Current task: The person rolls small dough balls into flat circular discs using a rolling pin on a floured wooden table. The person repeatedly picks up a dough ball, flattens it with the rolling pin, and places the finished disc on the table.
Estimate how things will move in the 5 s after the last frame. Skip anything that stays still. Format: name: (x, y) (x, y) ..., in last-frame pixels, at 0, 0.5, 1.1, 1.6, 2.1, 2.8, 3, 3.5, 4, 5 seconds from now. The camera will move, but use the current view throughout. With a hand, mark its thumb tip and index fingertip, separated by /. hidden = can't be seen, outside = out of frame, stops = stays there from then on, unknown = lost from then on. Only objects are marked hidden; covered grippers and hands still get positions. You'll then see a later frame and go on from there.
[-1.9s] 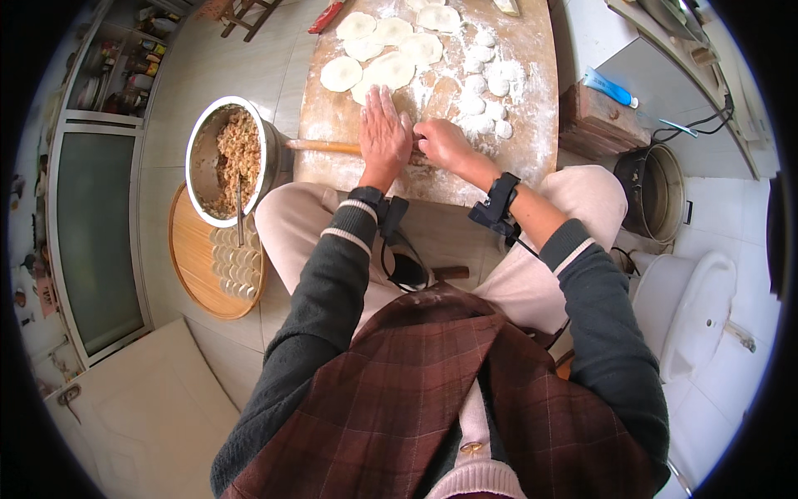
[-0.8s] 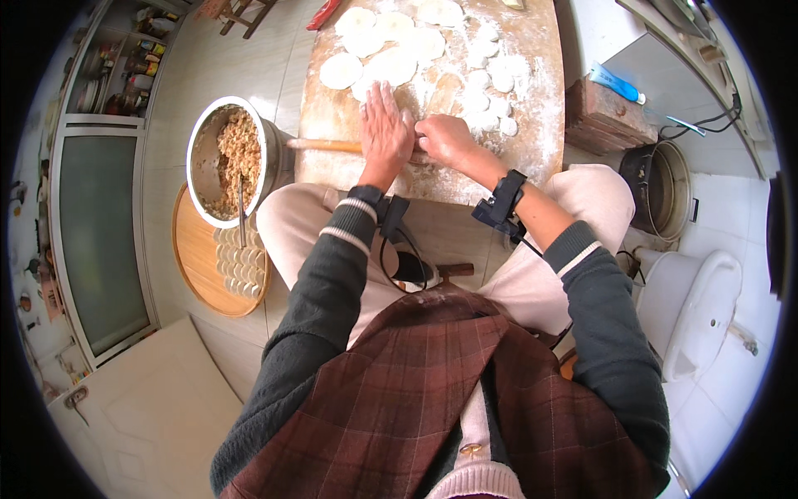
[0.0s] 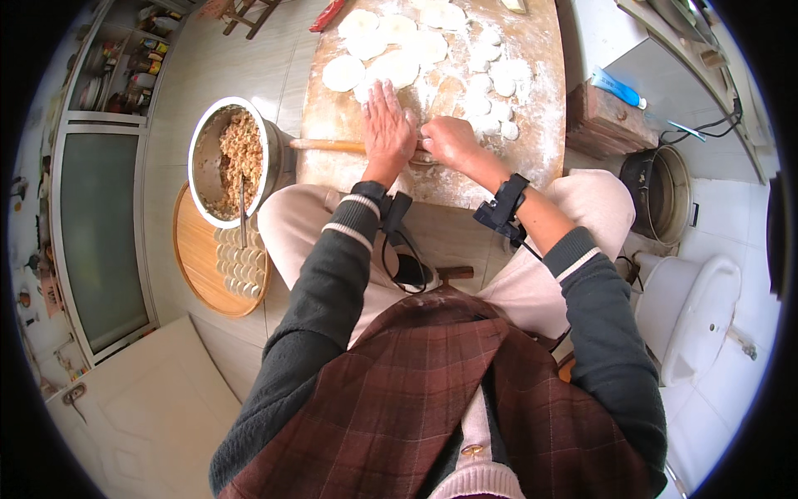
wooden rolling pin: (367, 148) (368, 152) (369, 162) (371, 152) (374, 143) (374, 172) (376, 152) (378, 146) (379, 150) (383, 141)
white dough piece: (423, 152) (426, 143) (432, 152) (433, 145) (433, 147) (437, 151) (440, 148) (441, 149) (442, 145) (446, 144)
left hand: (407, 128)/(385, 96) (409, 130)/(388, 97) (411, 134)/(390, 100) (415, 125)/(392, 92) (420, 110)/(395, 80) (415, 153)/(397, 118) (420, 122)/(398, 91) (423, 114)/(399, 81) (423, 123)/(402, 91) (430, 102)/(404, 74)
right hand: (429, 144)/(432, 142) (429, 140)/(438, 140) (436, 141)/(440, 143) (438, 142)/(440, 141) (437, 138)/(440, 137) (447, 132)/(446, 132) (447, 139)/(447, 139) (445, 137)/(447, 134) (448, 136)/(448, 135) (451, 132)/(456, 131)

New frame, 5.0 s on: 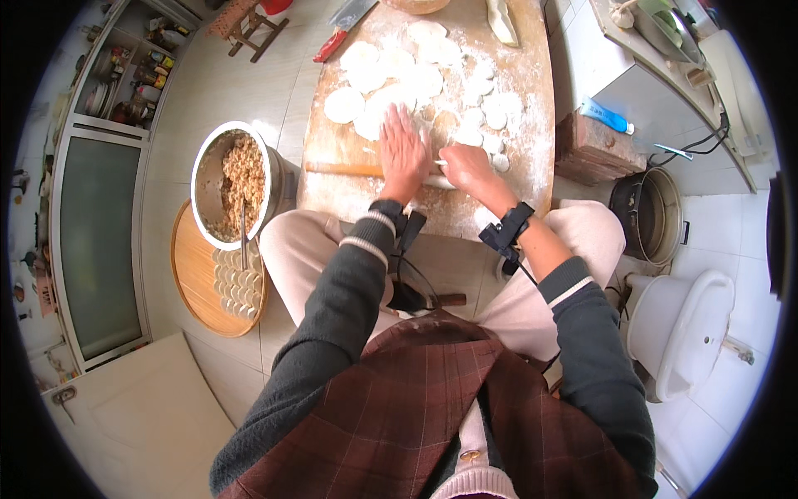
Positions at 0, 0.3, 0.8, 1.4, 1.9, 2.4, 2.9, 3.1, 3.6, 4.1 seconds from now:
wooden rolling pin: (380, 172) (379, 205) (380, 204) (369, 197) (363, 186) (363, 196) (364, 187) (365, 195) (365, 195) (366, 182)
white dough piece: (440, 176) (439, 166) (445, 87) stops
white dough piece: (471, 99) (471, 99) (476, 96) (435, 136) (417, 177) (416, 185) (417, 177) (418, 182) stops
left hand: (426, 135)/(402, 107) (418, 197)/(399, 167) (418, 191)/(404, 177) (404, 182)/(394, 172) (400, 167)/(382, 137) (400, 167)/(384, 137) (403, 165)/(385, 133) (402, 166)/(386, 134) (402, 165)/(385, 133) (405, 156)/(386, 125)
right hand: (445, 164)/(450, 163) (440, 143)/(443, 143) (476, 95)/(483, 93) (435, 137)/(436, 134) (421, 180)/(420, 171) (416, 176)/(421, 173) (423, 177)/(423, 176) (422, 174)/(424, 173) (421, 175)/(427, 175) (425, 173)/(433, 172)

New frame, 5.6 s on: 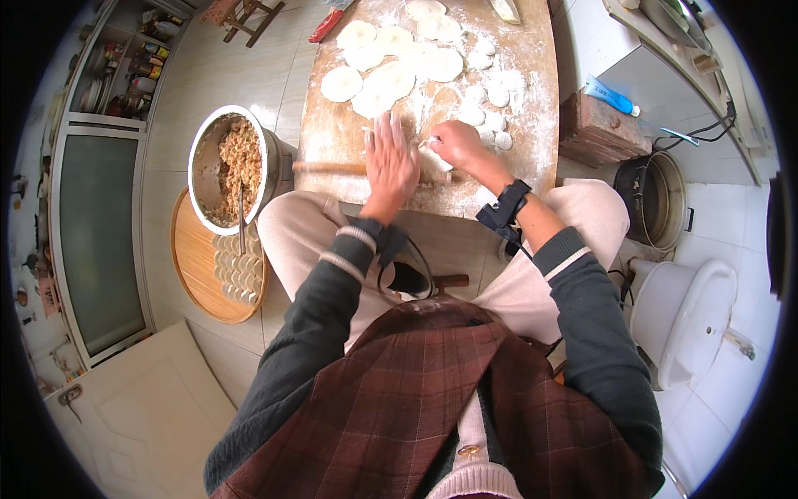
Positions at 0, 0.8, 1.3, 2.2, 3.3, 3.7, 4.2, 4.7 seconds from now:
wooden rolling pin: (370, 171) (374, 157) (377, 157) (379, 155) (383, 162) (385, 180) (367, 181) (360, 183)
white dough piece: (435, 156) (437, 163) (437, 163) (439, 160) (446, 140) (425, 101) stops
white dough piece: (475, 95) (475, 95) (475, 95) (475, 95) (475, 95) (481, 97) (422, 145) (413, 155)
left hand: (413, 145)/(394, 113) (419, 132)/(398, 99) (420, 129)/(400, 98) (425, 125)/(403, 93) (427, 126)/(403, 99) (423, 166)/(407, 145) (387, 163)/(375, 157) (380, 169)/(372, 162)
right hand: (433, 146)/(438, 145) (438, 147)/(442, 144) (437, 145)/(444, 140) (443, 144)/(449, 141) (443, 136)/(448, 134) (483, 91)/(484, 86) (425, 144)/(427, 136) (418, 154)/(418, 146)

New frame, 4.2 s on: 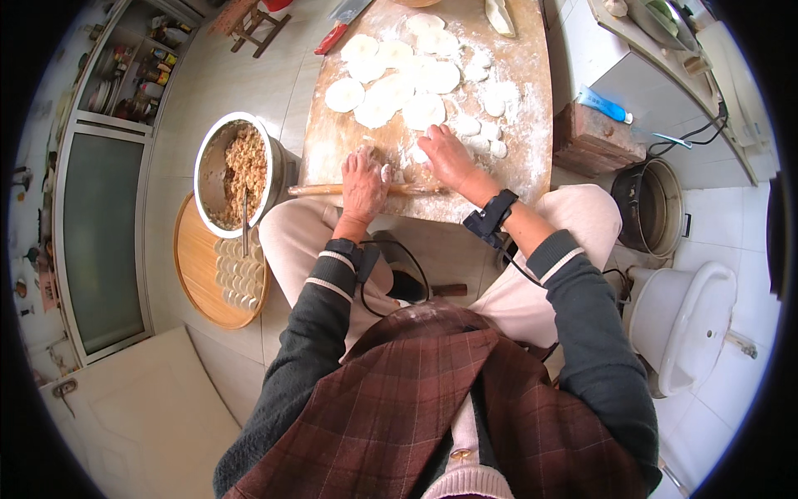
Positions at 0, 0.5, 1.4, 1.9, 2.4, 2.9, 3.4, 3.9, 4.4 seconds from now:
wooden rolling pin: (368, 190) (361, 191) (355, 186) (357, 190) (357, 175) (360, 169) (363, 180) (365, 189) (366, 181)
white dough piece: (420, 153) (413, 163) (401, 168) (401, 173) (405, 167) (409, 168) (413, 168) (412, 167) (422, 168)
left hand: (387, 172)/(376, 166) (380, 178)/(373, 171) (388, 152)/(370, 128) (390, 155)/(373, 128) (392, 144)/(371, 119) (395, 144)/(374, 118) (398, 150)/(381, 123) (400, 157)/(383, 130) (403, 151)/(385, 121)
right hand: (424, 154)/(426, 145) (417, 163)/(417, 156) (402, 167)/(404, 165) (406, 166)/(407, 163) (408, 166)/(413, 164) (410, 161)/(414, 155) (415, 159)/(419, 155) (419, 161)/(424, 160) (422, 163)/(429, 161)

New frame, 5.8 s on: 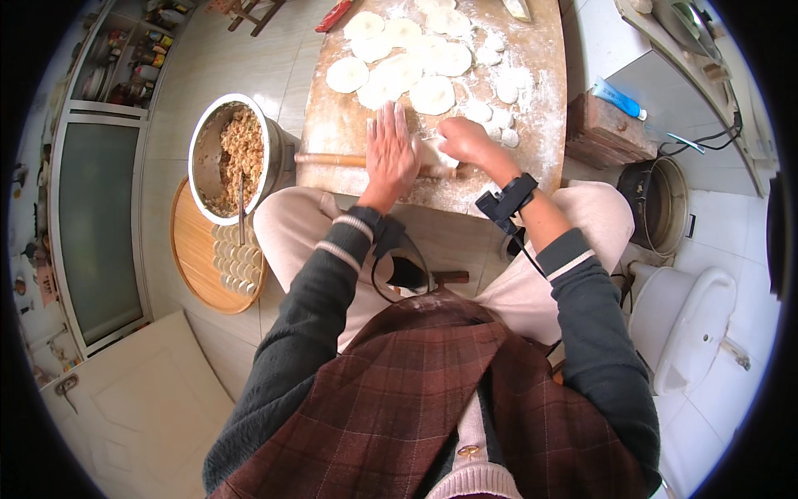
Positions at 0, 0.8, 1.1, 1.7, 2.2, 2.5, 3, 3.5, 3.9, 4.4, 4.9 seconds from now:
wooden rolling pin: (375, 162) (378, 174) (380, 152) (383, 164) (386, 172) (388, 143) (391, 173) (391, 171) (391, 170) stops
white dough piece: (441, 152) (440, 155) (442, 157) (447, 152) (446, 155) (447, 147) (464, 109) (473, 93) stops
white dough piece: (479, 112) (479, 112) (479, 112) (479, 112) (479, 112) (479, 112) (484, 115) (489, 118) (489, 121) (454, 166) (459, 164)
left hand: (414, 139)/(398, 105) (418, 151)/(400, 118) (424, 122)/(403, 92) (426, 138)/(406, 106) (426, 149)/(410, 118) (431, 104)/(412, 77) (426, 164)/(408, 133) (424, 159)/(411, 152) (428, 156)/(414, 153) (432, 151)/(424, 123) (437, 154)/(428, 119)
right hand: (439, 143)/(446, 140) (444, 136)/(446, 135) (441, 136)/(445, 132) (446, 135)/(448, 131) (452, 135)/(452, 132) (451, 141)/(458, 139) (475, 97)/(476, 98) (481, 115)/(491, 108) (484, 126)/(494, 123) (458, 167)/(462, 160) (459, 166)/(462, 161)

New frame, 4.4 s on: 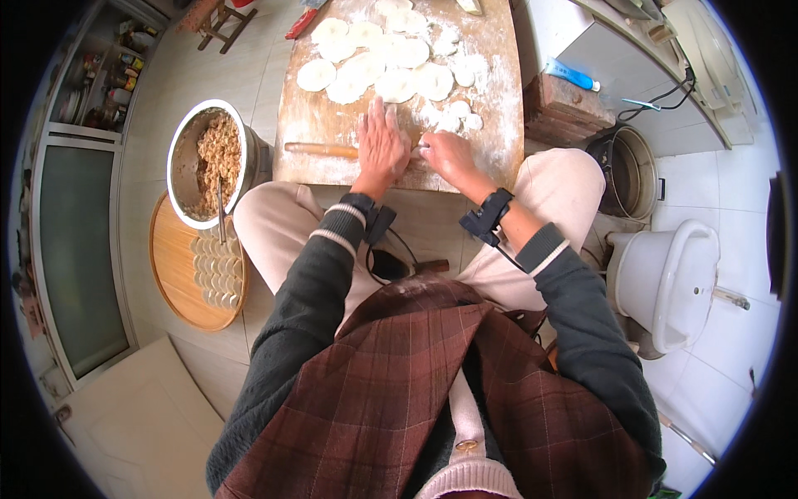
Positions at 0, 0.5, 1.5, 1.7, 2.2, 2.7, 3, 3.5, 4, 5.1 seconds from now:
wooden rolling pin: (362, 152) (364, 156) (364, 166) (368, 156) (365, 170) (367, 168) (369, 164) (368, 174) (371, 168) (378, 146)
left hand: (400, 139)/(390, 113) (404, 141)/(393, 109) (407, 142)/(396, 112) (408, 142)/(395, 109) (407, 147)/(394, 116) (406, 148)/(395, 116) (409, 145)/(396, 113) (408, 153)/(398, 119) (413, 149)/(402, 114) (422, 127)/(409, 95)

